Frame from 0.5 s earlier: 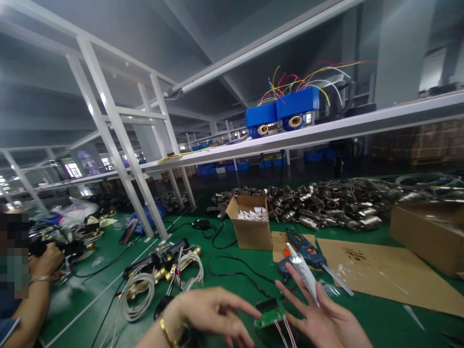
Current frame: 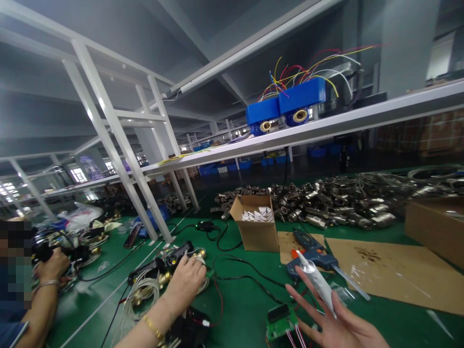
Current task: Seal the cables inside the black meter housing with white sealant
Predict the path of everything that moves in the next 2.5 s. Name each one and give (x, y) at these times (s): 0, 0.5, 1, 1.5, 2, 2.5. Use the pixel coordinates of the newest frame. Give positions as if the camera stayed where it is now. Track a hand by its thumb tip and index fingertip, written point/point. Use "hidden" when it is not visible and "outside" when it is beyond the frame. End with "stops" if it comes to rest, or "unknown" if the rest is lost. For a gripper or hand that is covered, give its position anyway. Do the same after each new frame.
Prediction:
white sealant tube: (318, 281) (321, 284) (324, 288) (326, 295) stops
green circuit board with LCD: (281, 323) (281, 323) (280, 311) (285, 310) (286, 308) (293, 307)
left hand: (199, 277)/(203, 278) (194, 276)/(197, 277) (290, 281)/(271, 298) (298, 284)/(277, 291) (295, 305)/(282, 299) (287, 294)/(284, 299)

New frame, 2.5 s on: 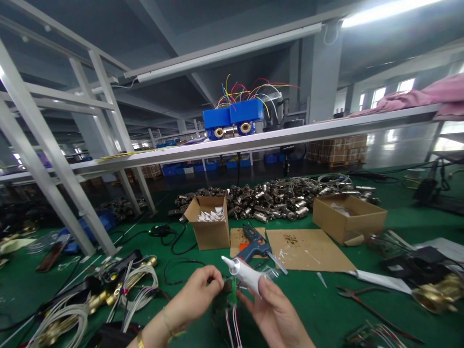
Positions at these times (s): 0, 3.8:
white sealant tube: (248, 276) outside
green circuit board with LCD: (227, 293) outside
left hand: (223, 282)/(221, 288) outside/(283, 328)
right hand: (261, 276)/(245, 263) outside

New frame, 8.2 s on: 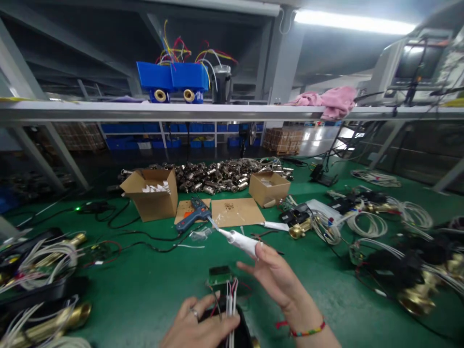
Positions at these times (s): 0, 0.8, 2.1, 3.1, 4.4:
white sealant tube: (244, 244) outside outside outside outside
right hand: (258, 244)/(247, 239) outside outside (276, 347)/outside outside

